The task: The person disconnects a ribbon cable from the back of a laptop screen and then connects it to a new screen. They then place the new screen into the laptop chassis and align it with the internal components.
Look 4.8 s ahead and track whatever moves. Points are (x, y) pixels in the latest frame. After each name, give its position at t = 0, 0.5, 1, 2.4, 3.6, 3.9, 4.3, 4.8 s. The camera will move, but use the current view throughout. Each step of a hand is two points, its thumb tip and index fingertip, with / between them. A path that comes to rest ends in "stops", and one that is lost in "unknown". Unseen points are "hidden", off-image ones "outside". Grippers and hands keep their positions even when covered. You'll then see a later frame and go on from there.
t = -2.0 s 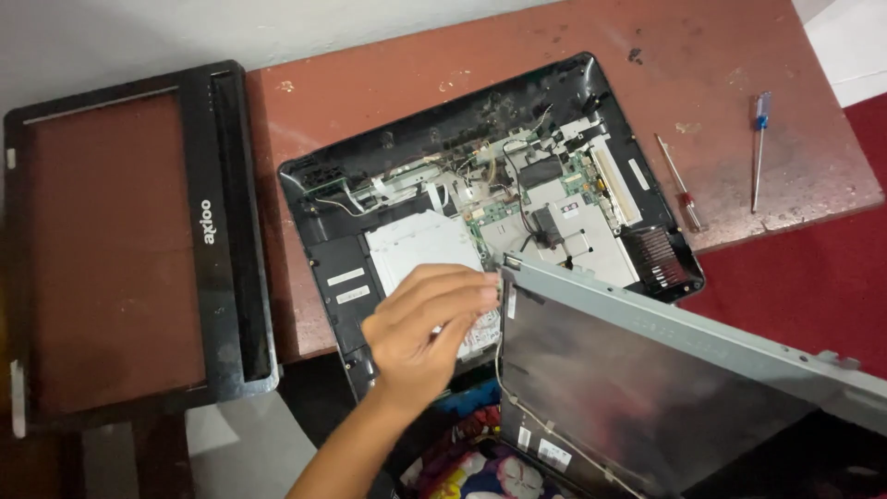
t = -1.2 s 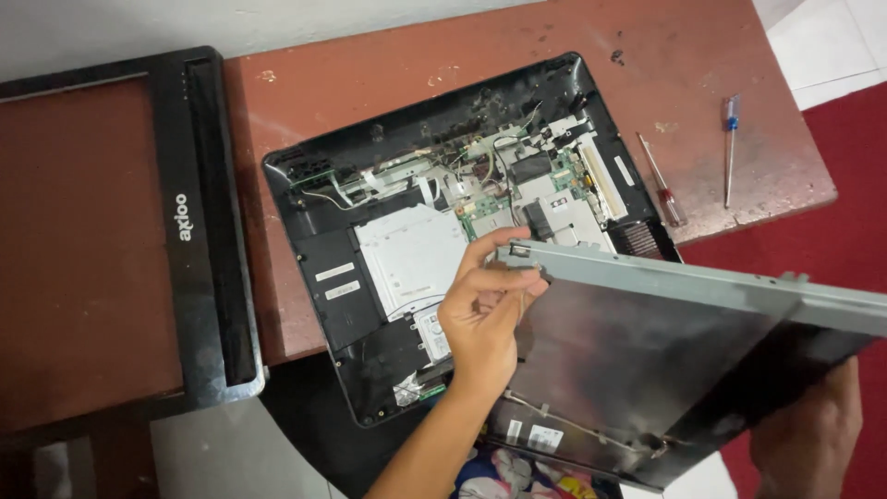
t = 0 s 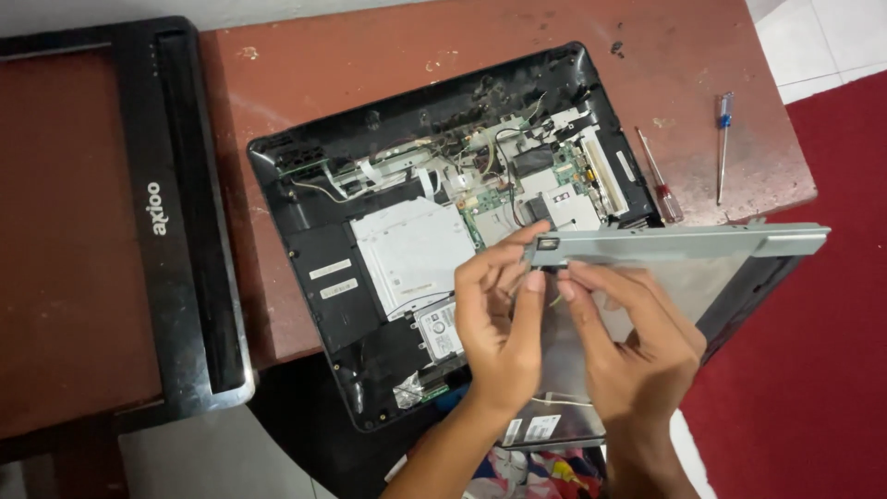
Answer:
thin grey display cable: (535, 399) (517, 404) (513, 402) (512, 399) stops
left hand: (538, 277)/(521, 254) (524, 278)/(519, 257) (522, 274)/(515, 261) (524, 271)/(503, 263) (527, 276)/(507, 266) (519, 272)/(503, 264) (524, 272)/(508, 266) (522, 265)/(508, 260)
right hand: (564, 278)/(575, 267) (550, 284)/(553, 278) (560, 280)/(550, 276) (548, 277)/(554, 267) (551, 267)/(554, 277) (540, 269)/(542, 272) (540, 282)/(540, 284) (540, 274)/(534, 282)

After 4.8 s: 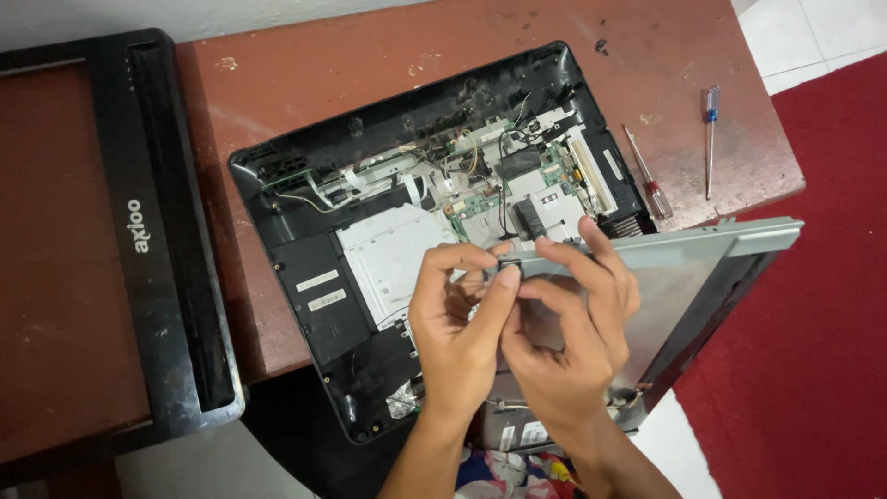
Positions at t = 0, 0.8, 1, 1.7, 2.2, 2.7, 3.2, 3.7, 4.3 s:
LCD screen panel with metal frame: (622, 328) (619, 328) (622, 329) (621, 329) (625, 331) (624, 332) (623, 336) (621, 338) (624, 348)
thin grey display cable: (500, 403) (498, 405) (500, 409) (504, 409) (507, 411) (506, 411) (498, 412) (494, 415) (491, 422)
left hand: (505, 274)/(491, 269) (495, 272)/(487, 274) (496, 275)/(489, 276) (499, 278)/(498, 275) (507, 281)/(506, 275) (507, 282)/(500, 278) (504, 285)/(500, 274) (496, 287)/(496, 289) (502, 294)/(483, 296)
right hand: (525, 281)/(518, 291) (510, 285)/(513, 274) (515, 294)/(512, 279) (519, 294)/(516, 275) (533, 301)/(525, 282) (525, 298)/(521, 285) (523, 290)/(525, 299) (510, 298)/(520, 291) (522, 298)/(515, 275)

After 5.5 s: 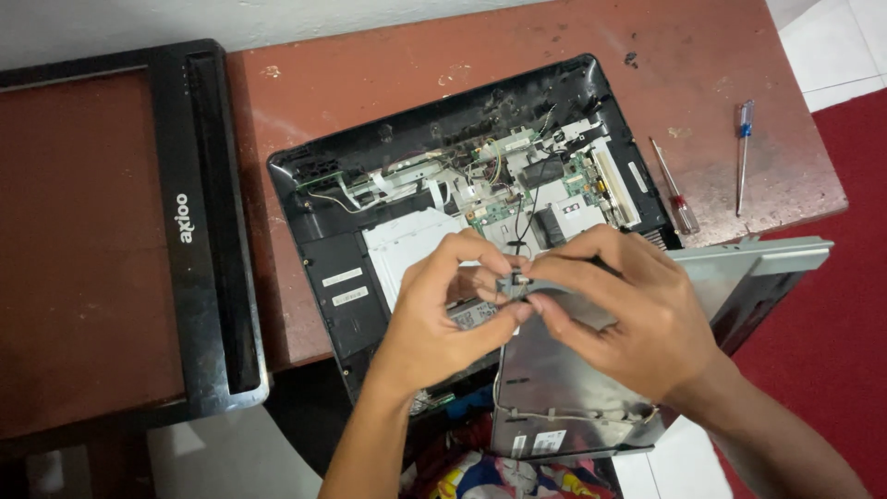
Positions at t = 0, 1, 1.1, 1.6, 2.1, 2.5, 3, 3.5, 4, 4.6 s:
left hand: (525, 305)/(502, 273) (494, 297)/(500, 284) (487, 292)/(501, 279) (514, 254)/(508, 274) (494, 236)/(520, 266) (510, 223)/(527, 270) (509, 224)/(517, 274) (493, 226)/(508, 278) (488, 237)/(508, 281) (519, 251)/(512, 289)
right hand: (538, 292)/(531, 269) (570, 268)/(544, 249) (567, 268)/(541, 249) (551, 268)/(544, 251) (549, 262)/(561, 256) (548, 262)/(557, 252) (545, 262)/(555, 259) (540, 260)/(550, 256) (547, 267)/(549, 251) (548, 276)/(550, 268)

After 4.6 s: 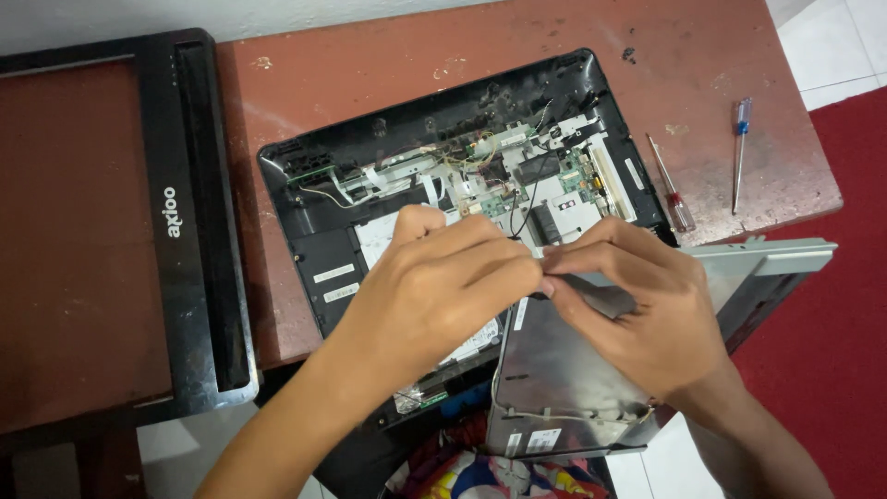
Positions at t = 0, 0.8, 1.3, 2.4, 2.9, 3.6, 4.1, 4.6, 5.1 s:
thin grey display cable: (498, 405) (511, 407) (517, 408) (508, 407) (506, 413) (508, 421) (516, 418) (527, 417) (528, 417)
left hand: (515, 252)/(507, 292) (530, 260)/(511, 326) (522, 258)/(516, 321) (502, 253)/(514, 296) (518, 262)/(503, 273) (479, 292)/(489, 280) (499, 279)/(492, 245) (517, 272)/(517, 247) (523, 283)/(525, 271)
right hand: (544, 278)/(546, 270) (551, 291)/(552, 276) (551, 294)/(554, 281) (542, 279)/(557, 283) (542, 272)/(540, 275) (545, 257)/(532, 228) (556, 242)/(543, 223) (549, 239)/(537, 226) (546, 242)/(534, 229)

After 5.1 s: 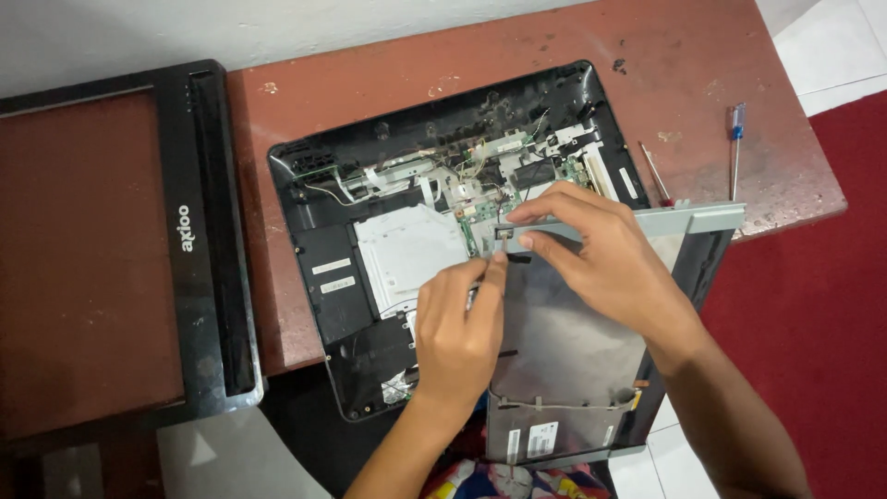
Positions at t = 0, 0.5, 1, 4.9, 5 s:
LCD screen panel with metal frame: (593, 334) (591, 332) (592, 331) (619, 344) (612, 350)
thin grey display cable: (495, 398) (495, 398) (523, 403) hidden hidden
left hand: (498, 271)/(500, 260) (500, 273)/(472, 246) (516, 327)/(487, 301) (426, 460)/(438, 372) (424, 451)/(426, 353)
right hand: (522, 233)/(511, 222) (522, 233)/(505, 221) (523, 233)/(510, 215) (857, 255)/(866, 231) (817, 252)/(816, 243)

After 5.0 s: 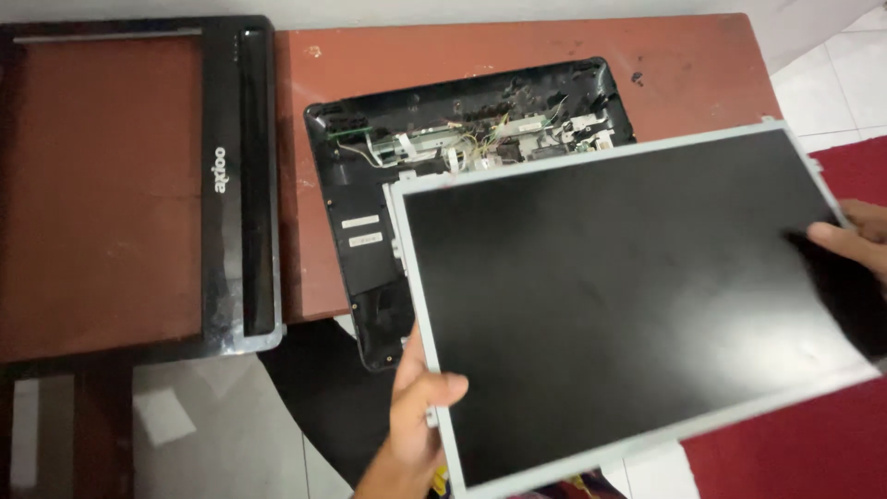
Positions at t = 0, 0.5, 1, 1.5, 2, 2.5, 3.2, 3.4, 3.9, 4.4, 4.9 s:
LCD screen panel with metal frame: (632, 308) (563, 191) (525, 197) (497, 138) (493, 158) (522, 194) (515, 191) (506, 193) (514, 194) (506, 204) (502, 199)
left hand: (458, 382)/(457, 296) (372, 259)/(378, 232) (347, 249)/(349, 237) (317, 228)/(307, 199) (327, 242)/(324, 233) (354, 260)/(347, 237) (349, 245)/(343, 218) (343, 248)/(338, 222) (353, 246)/(349, 220) (364, 249)/(353, 227) (359, 251)/(343, 232)
right hand: (815, 227)/(811, 223) (713, 152)/(726, 147) (674, 153)/(683, 148) (746, 98)/(762, 92) (717, 125)/(725, 109) (709, 161)/(715, 158) (654, 162)/(665, 159) (650, 161)/(657, 148) (652, 165)/(652, 139) (646, 166)/(650, 159) (654, 164)/(657, 163)

